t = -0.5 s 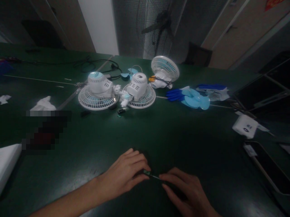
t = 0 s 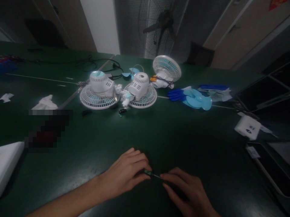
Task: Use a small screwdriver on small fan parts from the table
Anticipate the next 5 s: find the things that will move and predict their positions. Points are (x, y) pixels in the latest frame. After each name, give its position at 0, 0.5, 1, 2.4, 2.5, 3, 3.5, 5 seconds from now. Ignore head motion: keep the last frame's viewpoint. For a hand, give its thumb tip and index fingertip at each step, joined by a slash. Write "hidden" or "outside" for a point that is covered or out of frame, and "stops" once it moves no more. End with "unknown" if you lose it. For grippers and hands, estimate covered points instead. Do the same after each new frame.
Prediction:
small black-handled screwdriver: (171, 183) (176, 183) (178, 182) (178, 179) (178, 179) (174, 182) (173, 186) hidden
small black fan part with green circuit board: (148, 172) (150, 173) (119, 124) (106, 114) (106, 115) (142, 158) (151, 172) (109, 118)
left hand: (149, 178)/(150, 175) (150, 180)/(151, 175) (118, 126)/(121, 123) (107, 115)/(106, 110) (107, 114)/(106, 110) (141, 157)/(143, 156) (148, 175)/(156, 170) (108, 122)/(107, 117)
right hand: (167, 185)/(160, 179) (172, 184)/(166, 177) (173, 183)/(167, 175) (173, 182)/(168, 173) (173, 181)/(168, 173) (170, 183)/(163, 176) (169, 186)/(162, 179) unknown

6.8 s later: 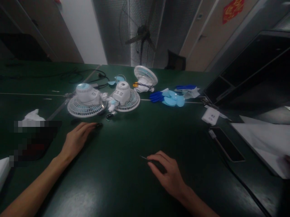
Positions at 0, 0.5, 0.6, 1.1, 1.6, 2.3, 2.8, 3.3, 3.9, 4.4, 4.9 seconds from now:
small black-handled screwdriver: (155, 163) (155, 164) (154, 164) (155, 166) (155, 169) (155, 169) (154, 169) (154, 169) (154, 170) (154, 173) (153, 175)
small black fan part with green circuit board: (99, 125) (98, 127) (98, 127) (96, 128) (97, 129) (97, 129) (97, 128) (98, 129) (98, 133) (133, 167) (132, 167)
left hand: (93, 130)/(96, 124) (89, 125)/(88, 122) (89, 125)/(89, 122) (92, 127)/(92, 119) (93, 128)/(93, 123) (95, 128)/(95, 122) (97, 127)/(96, 123) (99, 128)/(99, 125) (102, 132)/(102, 128) (137, 179)/(140, 170) (136, 178)/(141, 167)
right hand: (151, 163)/(147, 160) (150, 164)/(147, 162) (149, 165)/(146, 163) (150, 167)/(147, 164) (150, 169)/(147, 167) (149, 171)/(145, 166) (149, 171)/(146, 167) (148, 172)/(145, 167) (148, 172)/(146, 168) (149, 175)/(148, 174) (149, 177)/(148, 176)

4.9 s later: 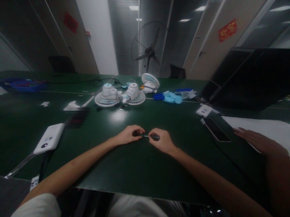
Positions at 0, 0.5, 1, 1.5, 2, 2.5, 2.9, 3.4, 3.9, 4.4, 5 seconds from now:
small black fan part with green circuit board: (139, 134) (141, 135) (117, 115) (111, 113) (112, 113) (112, 114) (112, 113) (112, 112) (112, 112) (112, 114) (122, 122)
left hand: (141, 138)/(145, 133) (141, 139)/(144, 135) (120, 117)/(122, 114) (113, 113)/(113, 111) (112, 117)/(110, 116) (113, 117)/(113, 116) (111, 111)/(110, 111) (112, 112)/(112, 111) (112, 112)/(112, 111) (114, 113)/(113, 113) (124, 121)/(123, 121)

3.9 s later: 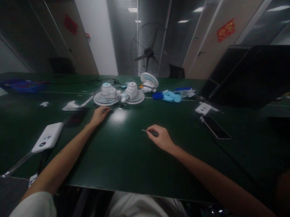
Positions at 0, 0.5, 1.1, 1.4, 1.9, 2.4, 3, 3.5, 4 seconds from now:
small black fan part with green circuit board: (111, 111) (111, 112) (121, 121) (138, 134) (138, 133) (139, 135) (118, 116) (114, 114) (114, 114)
left hand: (110, 111)/(111, 110) (113, 112)/(112, 112) (123, 120)/(121, 120) (142, 138)/(142, 135) (140, 137)/(143, 135) (139, 140)/(143, 135) (119, 117)/(120, 115) (110, 117)/(110, 115) (112, 112)/(111, 112)

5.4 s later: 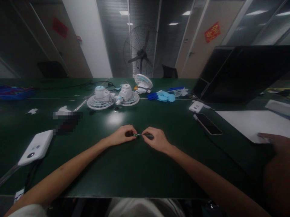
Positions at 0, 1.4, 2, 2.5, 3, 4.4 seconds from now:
small black fan part with green circuit board: (133, 134) (131, 135) (132, 135) (133, 136) (120, 129) (93, 117)
left hand: (135, 138)/(136, 135) (135, 139)/(135, 136) (135, 139)/(135, 136) (135, 140)/(136, 137) (118, 131)/(122, 129) (88, 117)/(87, 117)

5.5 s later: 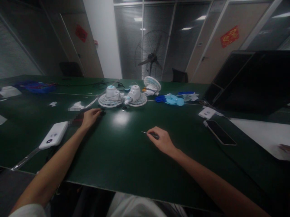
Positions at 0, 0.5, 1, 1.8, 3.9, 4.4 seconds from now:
left hand: (101, 112)/(101, 110) (102, 112)/(102, 111) (102, 112)/(103, 112) (100, 118)/(99, 119) (103, 114)/(104, 113) (104, 115)/(105, 113)

